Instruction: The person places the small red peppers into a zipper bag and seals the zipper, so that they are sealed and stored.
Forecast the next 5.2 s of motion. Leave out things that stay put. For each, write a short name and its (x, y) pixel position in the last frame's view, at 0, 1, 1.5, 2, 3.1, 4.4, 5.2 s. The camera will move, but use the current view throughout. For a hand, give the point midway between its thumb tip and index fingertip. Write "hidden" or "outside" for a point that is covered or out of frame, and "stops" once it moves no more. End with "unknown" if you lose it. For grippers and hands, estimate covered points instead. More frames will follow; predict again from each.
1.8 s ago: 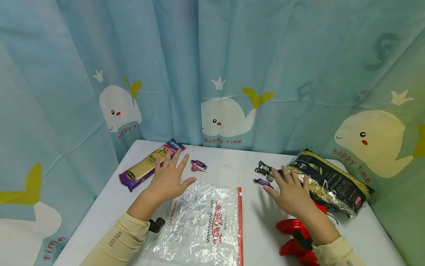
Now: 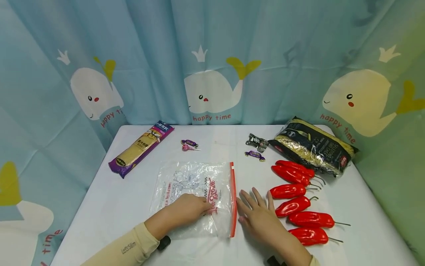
small red pepper: (308, 236) (308, 236) (308, 236) (303, 243) (224, 219) (216, 217) (196, 221)
left hand: (217, 213) (200, 208) (205, 209) (206, 209) stops
right hand: (245, 211) (248, 214) (300, 222) (313, 241) (244, 213) (258, 216) (245, 213)

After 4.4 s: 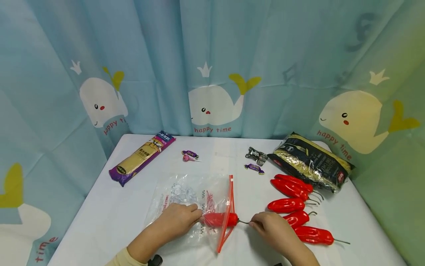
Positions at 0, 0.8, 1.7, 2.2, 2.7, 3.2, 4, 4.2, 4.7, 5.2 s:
small red pepper: (220, 219) (200, 228) stops
small red pepper: (312, 236) (312, 236) (297, 236) (289, 236) (235, 220) (224, 218) (223, 221) (222, 220) (197, 207) (195, 206)
right hand: (257, 227) (244, 224) unknown

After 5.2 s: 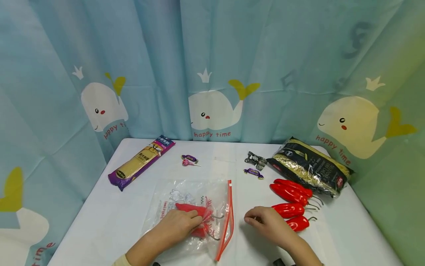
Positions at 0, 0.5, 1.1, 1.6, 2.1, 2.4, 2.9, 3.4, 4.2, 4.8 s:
small red pepper: (296, 225) (288, 229) (291, 230) (262, 222) (227, 221) (224, 220) (225, 222) (208, 221) stops
right hand: (252, 221) (304, 229) (304, 233) (272, 228) (241, 224) (239, 220) (262, 228) (239, 224) (265, 213) (299, 215)

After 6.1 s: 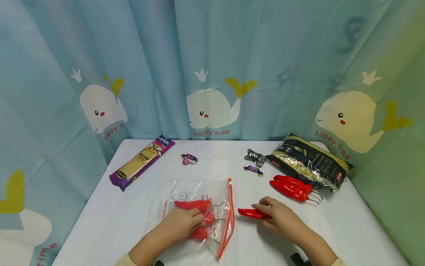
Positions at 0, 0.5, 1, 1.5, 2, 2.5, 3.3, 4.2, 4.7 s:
small red pepper: (256, 214) (228, 215) (232, 216) (232, 214) (209, 208) (202, 203) stops
small red pepper: (288, 190) (288, 190) (288, 190) (288, 190) (288, 190) (288, 190) (284, 189) (272, 196) (244, 216)
right hand: (265, 216) (239, 217) (264, 225) (267, 222) (242, 214) (244, 210) (297, 192) (285, 199) (256, 218)

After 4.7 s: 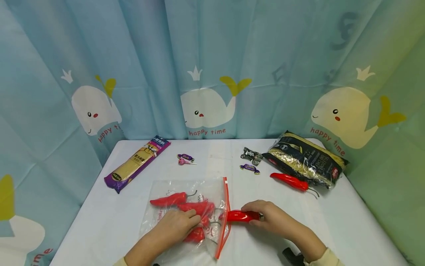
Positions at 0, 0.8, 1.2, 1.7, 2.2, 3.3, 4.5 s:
small red pepper: (240, 216) (223, 214) (223, 215) (209, 210) (197, 209) stops
small red pepper: (290, 181) (290, 181) (290, 181) (290, 181) (290, 181) (284, 181) (252, 200)
right hand: (253, 217) (258, 218) (259, 221) (244, 214) (234, 212) (299, 183) (266, 202)

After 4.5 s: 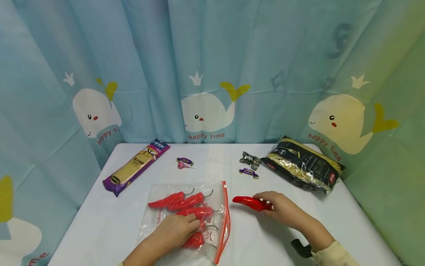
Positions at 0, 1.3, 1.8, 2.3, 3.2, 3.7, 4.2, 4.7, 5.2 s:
small red pepper: (252, 203) (224, 220) (220, 219) (203, 220) (203, 222) (200, 226) stops
left hand: (206, 233) (206, 232) (206, 232) (205, 235) (209, 236) (208, 240) (208, 243) (220, 178) (230, 185)
right hand: (265, 205) (259, 227) (254, 226) (234, 223) (236, 229) (243, 228) (244, 229) (247, 219) (248, 211)

